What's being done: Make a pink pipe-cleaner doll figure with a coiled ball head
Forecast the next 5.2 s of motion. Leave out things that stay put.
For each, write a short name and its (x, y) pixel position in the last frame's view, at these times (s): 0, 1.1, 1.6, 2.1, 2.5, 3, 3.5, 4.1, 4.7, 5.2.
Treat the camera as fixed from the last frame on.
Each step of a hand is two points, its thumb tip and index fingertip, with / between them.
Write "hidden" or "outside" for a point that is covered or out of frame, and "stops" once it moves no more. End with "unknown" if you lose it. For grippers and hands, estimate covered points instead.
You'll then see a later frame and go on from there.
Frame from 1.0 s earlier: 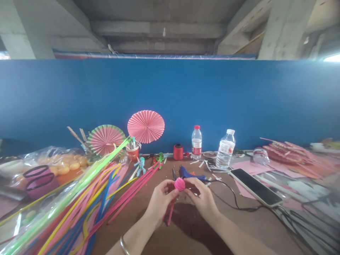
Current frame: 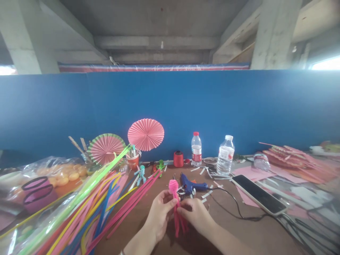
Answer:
pink pipe-cleaner doll with ball head: (175, 196) (176, 194) (160, 186) (163, 187) (163, 186) (163, 186) (163, 187) (165, 187) stops
blue hot glue gun: (191, 186) (191, 186) (191, 186) (206, 165) (206, 165) (203, 169) (200, 172) stops
left hand: (178, 198)/(176, 194) (178, 202)/(177, 207) (164, 190)/(161, 198) (165, 191)/(164, 199) (165, 192)/(164, 199) (165, 193)/(164, 199) (164, 192)/(164, 199) (166, 193)/(166, 199) stops
right hand: (180, 208)/(179, 213) (178, 219)/(174, 214) (201, 188)/(194, 182) (209, 174)/(207, 177) (206, 177)/(206, 177) (205, 176)/(205, 178) (203, 179)/(204, 183) (202, 178)/(202, 181) (202, 179)/(202, 177) (197, 183)/(195, 176)

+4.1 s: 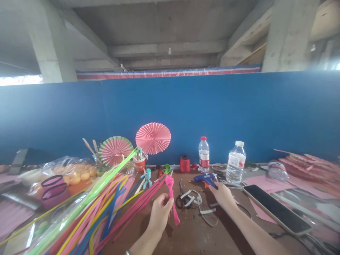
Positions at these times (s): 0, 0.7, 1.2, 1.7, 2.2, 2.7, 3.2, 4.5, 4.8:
pink pipe-cleaner doll with ball head: (171, 192) (172, 192) (173, 192) (144, 178) (144, 174) (144, 176) (153, 180) (168, 185) (169, 186)
pink pipe cleaner: hidden hidden hidden hidden (163, 179) (171, 174) (173, 184) (176, 190) (176, 191)
pink pipe cleaner: hidden hidden hidden hidden hidden (171, 176) (180, 197) stops
left hand: (172, 199)/(172, 204) (173, 199)/(173, 204) (174, 199)/(173, 205) (147, 182)/(145, 183) (147, 181)/(145, 180) (148, 182)/(145, 179) (157, 186)/(153, 184) (167, 190)/(166, 192) (169, 191)/(168, 193)
right hand: (210, 185)/(210, 188) (210, 186)/(210, 184) (205, 190)/(203, 183) (162, 200)/(157, 200) (157, 192)/(156, 193) (180, 177)/(180, 183) (180, 184)/(175, 189) (178, 190)/(178, 198) (175, 191)/(175, 199)

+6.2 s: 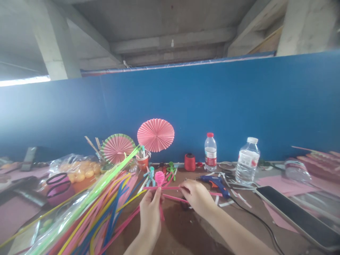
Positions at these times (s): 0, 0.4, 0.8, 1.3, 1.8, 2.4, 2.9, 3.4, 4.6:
pink pipe-cleaner doll with ball head: (160, 185) (146, 183) (140, 186) (143, 184) (143, 184) (145, 183) (142, 183) (141, 182) (162, 187)
black-handled scissors: (186, 203) (186, 203) (186, 203) (183, 201) (183, 200) (183, 193) (189, 196) (191, 199) (175, 198)
pink pipe cleaner: (178, 188) (170, 178) (162, 171) (162, 175) (163, 175) (166, 176) (164, 173) (162, 173) (173, 187)
left hand: (161, 188)/(162, 193) (148, 184)/(149, 189) (143, 184)/(144, 191) (146, 185)/(147, 193) (146, 185)/(147, 193) (148, 185)/(150, 193) (142, 184)/(145, 190) (144, 184)/(146, 191) (163, 191)/(165, 198)
right hand: (183, 187)/(179, 190) (202, 171)/(200, 171) (192, 208)/(196, 203) (191, 209)/(186, 199) (194, 200)/(188, 201) (179, 205)/(179, 207) (200, 208)/(197, 202) (205, 206)/(201, 201) (171, 205)/(173, 212)

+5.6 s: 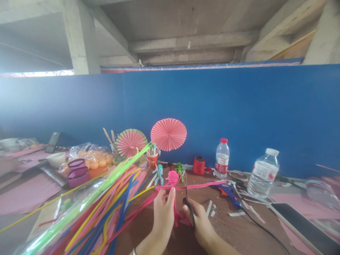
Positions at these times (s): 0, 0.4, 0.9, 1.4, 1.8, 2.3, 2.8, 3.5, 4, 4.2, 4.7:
pink pipe-cleaner doll with ball head: (173, 184) (172, 184) (172, 184) (170, 185) (170, 184) (167, 183) (160, 180) (165, 180) (182, 188) (181, 187) (170, 182)
black-handled scissors: (187, 199) (187, 199) (187, 199) (186, 200) (188, 199) (190, 194) (192, 192) (194, 190) stops
pink pipe cleaner: (183, 187) (183, 188) (182, 186) (172, 187) (171, 187) (167, 186) (160, 184) (164, 184) (180, 190) (179, 190) (171, 185)
left hand: (173, 188)/(175, 196) (173, 188)/(175, 195) (173, 187)/(174, 196) (172, 187)/(172, 198) (173, 188)/(172, 198) (170, 187)/(170, 195) (162, 182)/(165, 185) (167, 183)/(169, 188) (183, 193)/(183, 197) (182, 193)/(183, 196) (172, 185)/(172, 189)
right hand: (182, 205)/(183, 214) (182, 205)/(182, 212) (182, 205)/(186, 215) (181, 205)/(187, 218) (187, 203)/(187, 221) (186, 196)/(183, 204) (195, 201)/(190, 194) (191, 203)/(187, 204) (189, 194)/(184, 197) stops

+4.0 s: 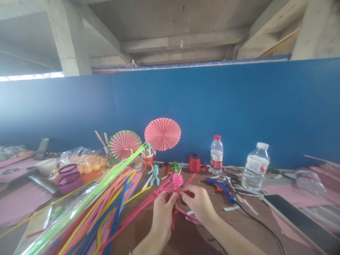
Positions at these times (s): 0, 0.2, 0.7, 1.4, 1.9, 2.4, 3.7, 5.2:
pink pipe-cleaner doll with ball head: (176, 187) (176, 187) (165, 183) (156, 180) (170, 183) (176, 185) (179, 191) (170, 182)
pink pipe cleaner: (174, 190) (174, 190) (166, 186) (156, 182) (168, 186) (170, 187) hidden (169, 186)
pink pipe cleaner: (189, 216) (189, 216) (189, 216) (186, 188) (182, 194) (191, 189) (229, 207) (231, 219)
left hand: (177, 192)/(178, 196) (176, 192)/(178, 195) (166, 185)/(167, 189) (158, 181)/(160, 187) (170, 188)/(172, 194) (169, 189)/(174, 188) (177, 195)/(178, 199) (170, 186)/(171, 197)
right hand: (183, 193)/(179, 196) (184, 193)/(180, 198) (183, 195)/(179, 196) (190, 185)/(188, 189) (183, 194)/(177, 195) (200, 187)/(194, 191) (187, 193)/(186, 197) (189, 188)/(191, 197)

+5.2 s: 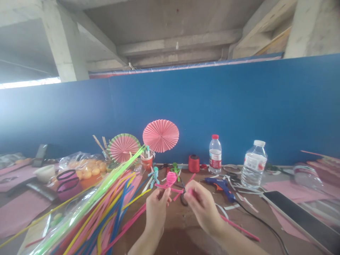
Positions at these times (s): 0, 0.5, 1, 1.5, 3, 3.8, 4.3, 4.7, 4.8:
pink pipe-cleaner doll with ball head: (169, 184) (169, 185) (169, 184) (169, 184) (182, 190) (184, 190) (174, 187) (168, 187) (168, 187)
pink pipe cleaner: (223, 219) (200, 220) (198, 222) (198, 222) (177, 195) (178, 196) (181, 204) (177, 203) (176, 203)
left hand: (169, 188)/(170, 199) (169, 188)/(170, 195) (169, 188)/(170, 195) (169, 188)/(170, 196) (176, 198)/(180, 200) (174, 199)/(178, 195) (168, 192)/(171, 196) (167, 189)/(171, 189) (167, 189)/(170, 188)
right hand: (188, 189)/(190, 198) (193, 187)/(197, 181) (197, 188)/(197, 181) (194, 189)/(194, 181) (185, 199)/(181, 203) (184, 199)/(183, 203) (179, 203)/(174, 202) (177, 207)/(174, 209) (176, 206)/(174, 209)

